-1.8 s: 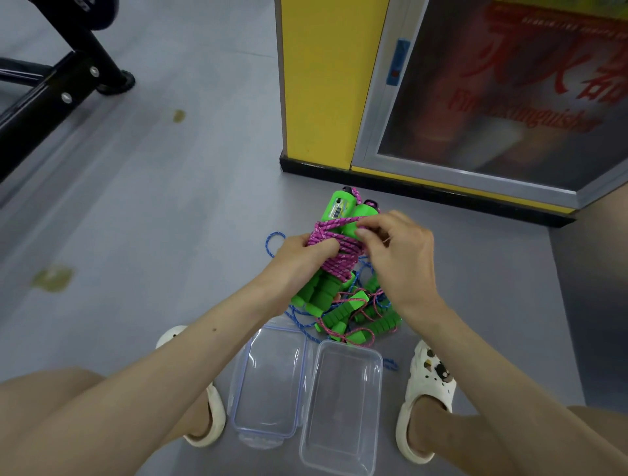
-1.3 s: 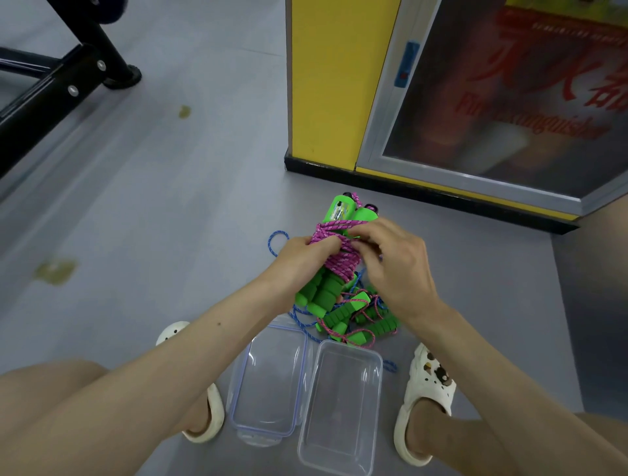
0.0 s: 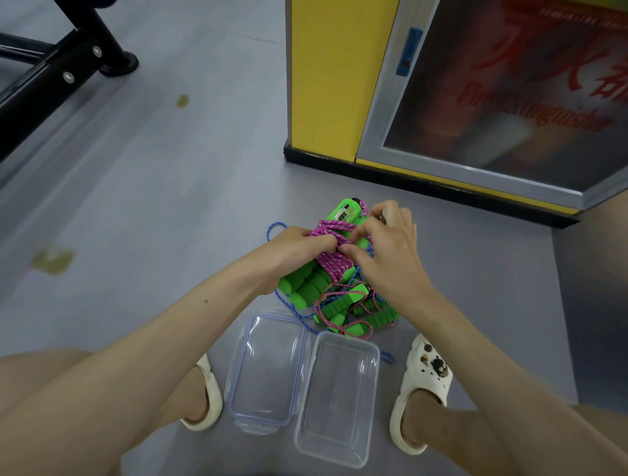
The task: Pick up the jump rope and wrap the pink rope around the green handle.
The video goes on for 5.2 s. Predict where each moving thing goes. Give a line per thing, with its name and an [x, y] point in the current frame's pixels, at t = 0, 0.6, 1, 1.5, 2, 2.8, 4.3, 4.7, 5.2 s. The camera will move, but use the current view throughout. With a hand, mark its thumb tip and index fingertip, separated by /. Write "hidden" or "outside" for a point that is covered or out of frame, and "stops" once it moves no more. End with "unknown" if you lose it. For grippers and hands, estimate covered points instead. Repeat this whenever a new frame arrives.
green-handled jump rope with pink-and-white cord: [331, 250] [335, 249] [328, 249] [315, 259] [328, 233] [333, 228] [326, 234] [331, 229] [337, 222]
left hand: [337, 250]/[339, 260] [352, 241]/[334, 255] [331, 246]/[322, 257] [315, 251]/[315, 272] [321, 227]/[325, 248] [313, 218]/[329, 238] [334, 227]/[332, 230] [344, 222]/[342, 226] [349, 216]/[348, 219]
right hand: [338, 242]/[351, 241] [359, 238]/[357, 239] [350, 252]/[337, 232] [336, 264]/[353, 265] [372, 214]/[373, 219] [365, 218]/[360, 214] [342, 229]/[345, 232] [352, 223]/[350, 222] [362, 217]/[359, 215]

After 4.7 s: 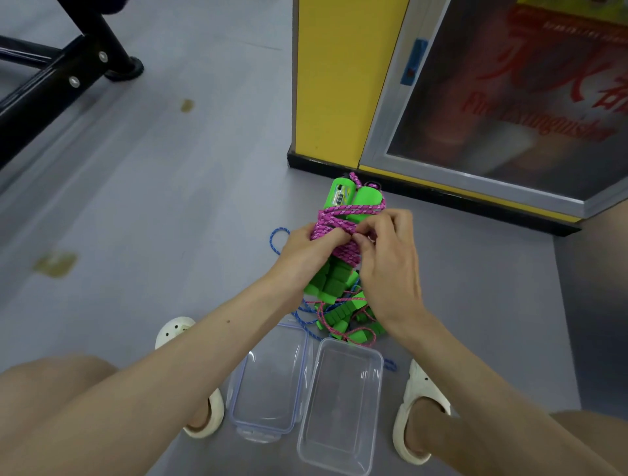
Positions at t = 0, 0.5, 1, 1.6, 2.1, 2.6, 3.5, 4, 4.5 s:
green-handled jump rope with pink-and-white cord: [339, 238] [345, 230] [342, 235] [358, 244] [353, 236] [361, 236] [369, 258] [396, 328] [359, 377]
left hand: [352, 231]/[350, 235] [357, 225]/[356, 227] [351, 231]/[349, 233] [367, 244]/[363, 245] [360, 232]/[360, 239] [371, 242]/[360, 239] [372, 258]/[374, 260] [409, 331]/[406, 320] [356, 373]/[354, 367]
right hand: [360, 232]/[358, 230] [371, 226]/[367, 224] [364, 217]/[356, 204] [376, 230]/[380, 226] [376, 227]/[377, 221] [377, 224]/[385, 231] [404, 245]/[401, 245] [430, 295]/[416, 298] [398, 354]/[397, 372]

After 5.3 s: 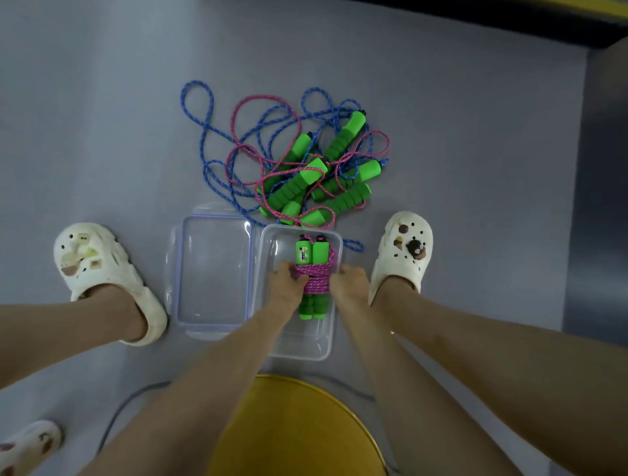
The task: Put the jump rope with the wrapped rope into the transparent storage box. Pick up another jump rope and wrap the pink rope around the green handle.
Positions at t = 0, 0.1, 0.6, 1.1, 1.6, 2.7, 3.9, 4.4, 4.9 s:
green-handled jump rope with pink-and-orange cord: [319, 191] [319, 191] [319, 191] [322, 200] [315, 206] [119, 126] outside [16, 24] outside
left hand: [303, 277]/[298, 272] [304, 276]/[299, 271] [296, 242]/[298, 248] [278, 222]/[292, 212] [250, 217]/[260, 204] [197, 90]/[180, 77] unknown
right hand: [333, 277]/[326, 277] [334, 277]/[327, 278] [339, 242]/[343, 233] [340, 224]/[326, 194] [350, 223]/[348, 208] [292, 70]/outside [100, 100]/[104, 134] outside outside

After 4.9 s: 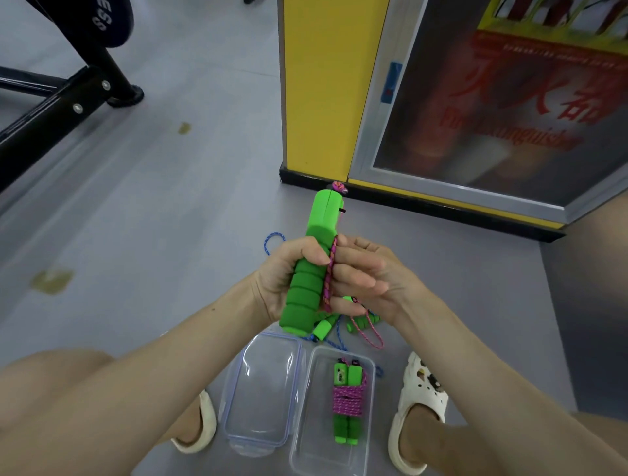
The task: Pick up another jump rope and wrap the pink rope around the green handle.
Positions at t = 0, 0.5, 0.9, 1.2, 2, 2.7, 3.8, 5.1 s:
green-handled jump rope with pink-and-orange cord: [315, 263] [311, 236] [309, 235] [313, 251] [307, 262] [291, 237] [315, 254] [312, 267]
left hand: [350, 273]/[388, 270] [336, 242]/[354, 189] [329, 252]/[343, 220] [320, 276]/[329, 245] [335, 257]/[382, 251] [312, 254]/[316, 203] [335, 252]/[373, 216] [333, 280]/[364, 295]
right hand: [333, 241]/[336, 250] [325, 281]/[318, 286] [321, 284]/[326, 297] [334, 267]/[331, 267] [331, 266]/[331, 274] [331, 285]/[343, 293] [318, 287]/[308, 289] [332, 253]/[331, 249]

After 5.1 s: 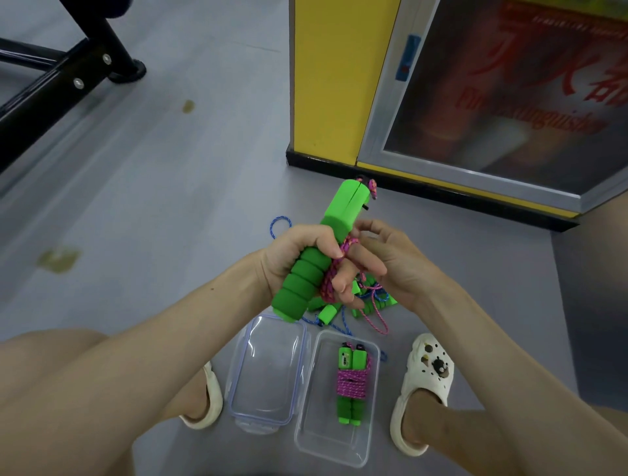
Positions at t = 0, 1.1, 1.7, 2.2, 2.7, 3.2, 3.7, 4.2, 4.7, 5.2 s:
green-handled jump rope with pink-and-orange cord: [324, 250] [318, 239] [328, 238] [333, 214] [315, 239] [315, 245] [313, 212] [315, 235] [319, 230] [311, 208]
left hand: [348, 264]/[378, 280] [331, 268]/[328, 246] [363, 248]/[398, 266] [360, 224]/[375, 180] [320, 265]/[322, 248] [341, 265]/[361, 287] [331, 215]/[355, 177] [329, 268]/[325, 248] [346, 245]/[383, 266] [327, 219]/[347, 177]
right hand: [344, 237]/[343, 233] [353, 229]/[345, 233] [350, 231]/[337, 230] [337, 260]/[329, 266] [347, 243]/[341, 237] [342, 222]/[340, 225] [325, 250]/[320, 262] [349, 226]/[340, 228] [348, 209]/[342, 218] [318, 252]/[312, 254]

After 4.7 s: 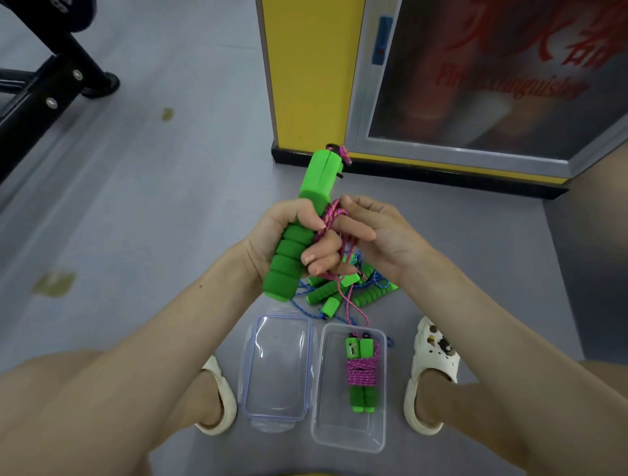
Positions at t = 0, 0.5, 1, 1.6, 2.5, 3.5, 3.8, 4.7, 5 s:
green-handled jump rope with pink-and-orange cord: [310, 225] [300, 204] [301, 239] [316, 221] [308, 232] [313, 211] [308, 224] [311, 215] [307, 206]
left hand: [337, 237]/[378, 253] [317, 212]/[333, 168] [310, 268]/[318, 263] [336, 219]/[383, 203] [315, 258]/[309, 253] [338, 234]/[349, 208] [316, 248]/[306, 233] [330, 210]/[381, 204] [324, 207]/[346, 166]
right hand: [337, 201]/[332, 210] [312, 246]/[306, 250] [329, 222]/[319, 225] [340, 215]/[323, 217] [335, 235]/[325, 229] [313, 247]/[315, 254] [320, 241]/[314, 241] [341, 224]/[324, 219] [322, 234]/[318, 247]

